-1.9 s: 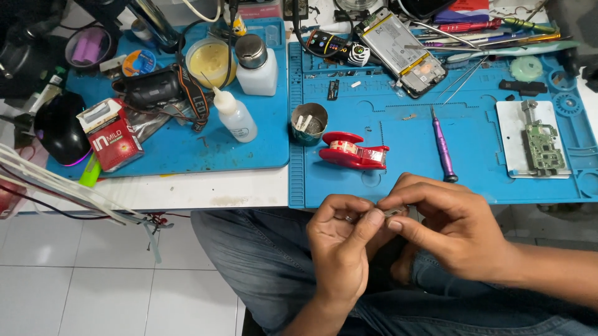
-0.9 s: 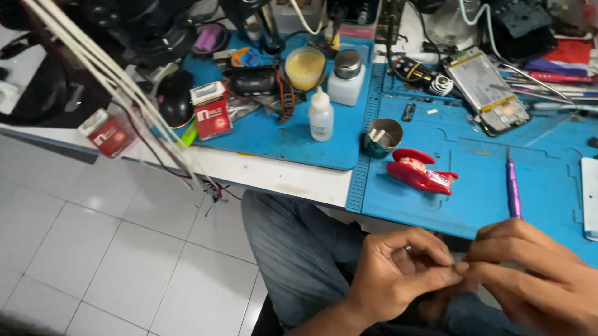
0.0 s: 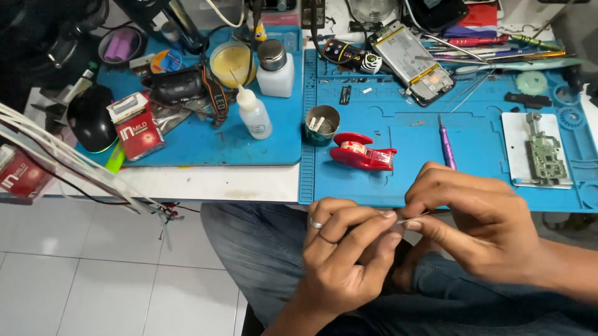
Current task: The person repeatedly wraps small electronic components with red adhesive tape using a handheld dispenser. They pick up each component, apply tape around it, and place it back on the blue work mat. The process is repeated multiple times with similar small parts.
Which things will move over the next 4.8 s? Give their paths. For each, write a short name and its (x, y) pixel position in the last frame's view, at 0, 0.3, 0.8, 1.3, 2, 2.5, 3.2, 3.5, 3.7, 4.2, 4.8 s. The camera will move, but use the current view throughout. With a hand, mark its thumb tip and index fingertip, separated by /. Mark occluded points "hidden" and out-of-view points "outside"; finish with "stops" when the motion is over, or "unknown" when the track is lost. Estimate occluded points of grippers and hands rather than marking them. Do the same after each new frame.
small narrow circuit board: (402, 220) (404, 225) (402, 223) (408, 216) (410, 234) (415, 226) (400, 212) (374, 199) (377, 201) (374, 195) (392, 194)
tiny metallic piece: (417, 123) (417, 123) (417, 123) (417, 123) (417, 123) (417, 123) (417, 123) (417, 123) (417, 123) (410, 147) (400, 184)
left hand: (394, 230)/(393, 216) (390, 226)/(394, 226) (391, 219)/(394, 228) (402, 228)/(403, 217) (401, 230)/(408, 244) (405, 228)/(406, 234) (382, 219)/(384, 233) (361, 209)/(366, 221) (365, 211)/(368, 215) (363, 207)/(369, 209) (383, 202)/(389, 205)
right hand: (411, 223)/(407, 215) (408, 231)/(402, 218) (425, 228)/(405, 212) (440, 221)/(420, 208) (426, 245)/(415, 219) (432, 238)/(416, 214) (487, 156)/(422, 171) (435, 153)/(434, 141) (434, 132)/(427, 122) (428, 125)/(422, 125) (404, 200)/(412, 177)

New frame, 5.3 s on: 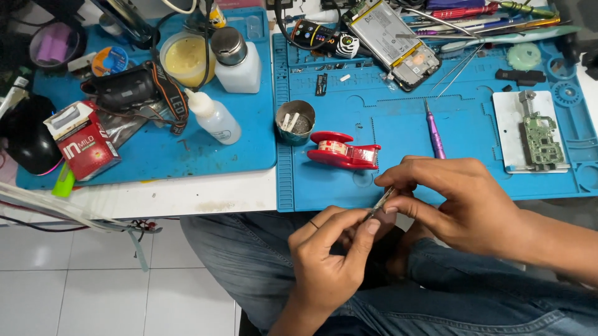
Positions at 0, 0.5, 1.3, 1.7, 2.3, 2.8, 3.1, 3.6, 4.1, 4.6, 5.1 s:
red tape dispenser: (343, 152) (343, 152) (343, 152) (343, 152) (343, 152) (343, 152) (343, 152) (343, 152) (343, 152) (343, 151) (325, 216)
small narrow circuit board: (379, 204) (374, 210) (375, 216) (377, 229) (374, 221) (373, 224) (373, 225) (375, 226) (373, 227) (331, 212) (334, 257)
left hand: (371, 221)/(372, 216) (360, 225)/(352, 213) (361, 225)/(358, 219) (377, 238)/(370, 227) (369, 230)/(362, 225) (375, 234)/(365, 227) (366, 231)/(359, 228) (374, 237)/(362, 225) (368, 230)/(366, 225) (319, 209)/(324, 207) (317, 246)/(322, 244)
right hand: (389, 204)/(378, 187) (394, 215)/(384, 178) (395, 217)/(384, 197) (405, 245)/(392, 221) (388, 233)/(381, 224) (388, 232)/(383, 223) (390, 230)/(382, 220) (388, 227)/(388, 221) (384, 228)/(384, 226) (361, 181)/(363, 147) (358, 247)/(352, 216)

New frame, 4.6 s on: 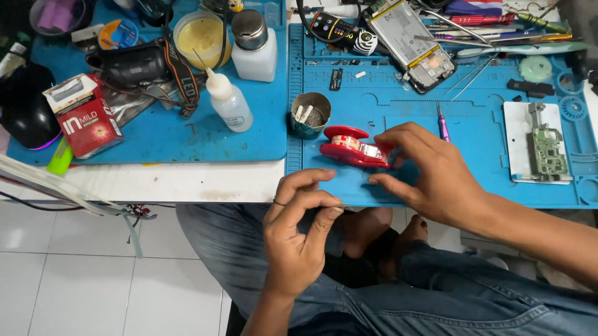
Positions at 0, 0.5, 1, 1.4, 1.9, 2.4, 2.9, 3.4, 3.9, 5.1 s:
red tape dispenser: (355, 149) (342, 212) (347, 223) (334, 222) (336, 223) (343, 224) (347, 214) (345, 202) (373, 132) (368, 133)
small narrow circuit board: (346, 209) (349, 254) (358, 268) (340, 268) (344, 268) (352, 264) (344, 245) (341, 236) (335, 200) (400, 210)
left hand: (334, 205)/(338, 204) (333, 242)/(336, 241) (337, 253)/(345, 251) (325, 254)/(329, 255) (327, 256)/(332, 254) (338, 255)/(340, 254) (336, 237)/(337, 240) (330, 231)/(334, 233) (328, 205)/(330, 205) (386, 218)/(386, 218)
right hand: (371, 181)/(376, 146) (371, 246)/(365, 215) (395, 224)/(396, 241) (413, 215)/(415, 239) (394, 218)/(422, 233) (393, 224)/(422, 237) (393, 221)/(423, 232) (421, 234)/(438, 167) (400, 157)/(432, 110) (413, 230)/(410, 231)

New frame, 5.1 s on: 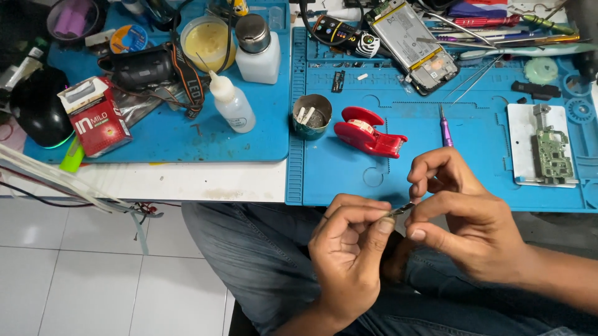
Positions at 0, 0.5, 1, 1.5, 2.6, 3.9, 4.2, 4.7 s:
small narrow circuit board: (400, 210) (399, 215) (402, 215) (411, 219) (409, 235) (411, 231) (416, 237) (422, 232)
left hand: (386, 217)/(385, 217) (387, 222)/(388, 218) (386, 220)/(391, 218) (401, 232)/(397, 222) (396, 229)/(396, 240) (396, 243)/(401, 231) (400, 252)/(404, 239) (406, 246)/(409, 244)
right hand: (412, 230)/(410, 231) (399, 222)/(399, 222) (400, 221)/(406, 227) (409, 227)/(418, 236) (410, 247)/(428, 246) (415, 245)/(422, 229) (422, 249)/(424, 247) (416, 246)/(422, 240)

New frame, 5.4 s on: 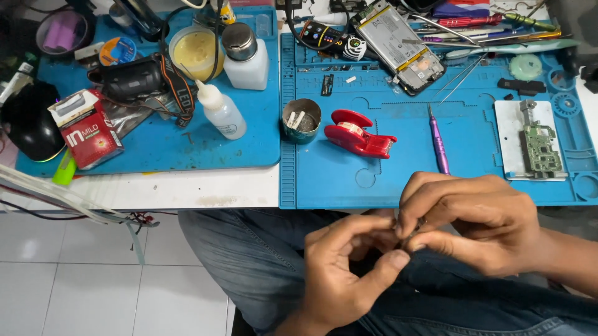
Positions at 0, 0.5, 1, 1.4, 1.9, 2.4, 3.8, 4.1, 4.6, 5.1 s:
small narrow circuit board: (411, 231) (393, 226) (400, 227) (407, 234) (410, 234) (414, 240) (419, 256) (415, 243) (415, 262) (398, 245)
left hand: (405, 250)/(397, 222) (377, 242)/(382, 237) (375, 238)/(381, 234) (382, 239)/(387, 249) (394, 243)/(394, 244) (399, 249)/(406, 258) (412, 267)/(418, 253) (393, 247)/(402, 259) (403, 259)/(411, 269) (393, 246)/(395, 251)
right hand: (411, 244)/(413, 244) (401, 241)/(395, 234) (401, 239)/(417, 237) (409, 249)/(415, 242) (412, 250)/(420, 241) (415, 253)/(435, 242) (427, 268)/(428, 258) (416, 267)/(409, 234) (426, 278)/(418, 263) (404, 260)/(401, 246)

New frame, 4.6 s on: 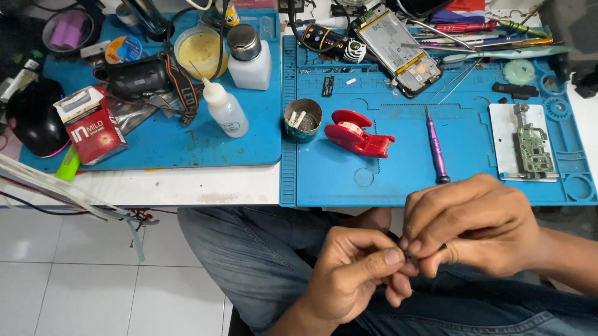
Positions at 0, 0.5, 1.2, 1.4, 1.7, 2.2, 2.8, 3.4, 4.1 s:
red tape dispenser: (358, 136) (358, 136) (358, 136) (358, 136) (358, 136) (358, 136) (356, 140) (351, 198) (353, 215)
small narrow circuit board: (411, 257) (395, 240) (385, 222) (379, 206) (379, 212) (351, 205) (339, 198) (328, 229) (339, 252)
left hand: (400, 255)/(407, 265) (390, 241)/(393, 246) (379, 226)/(384, 237) (367, 217)/(381, 222) (378, 223)/(379, 215) (354, 208)/(361, 202) (350, 203)/(349, 201) (335, 235)/(344, 223) (349, 255)/(349, 247)
right hand: (422, 270)/(414, 256) (401, 254)/(398, 241) (386, 212)/(393, 226) (407, 183)/(373, 196) (385, 215)/(379, 212) (384, 222)/(367, 196) (379, 162)/(380, 133) (385, 222)/(375, 186) (383, 227)/(375, 227)

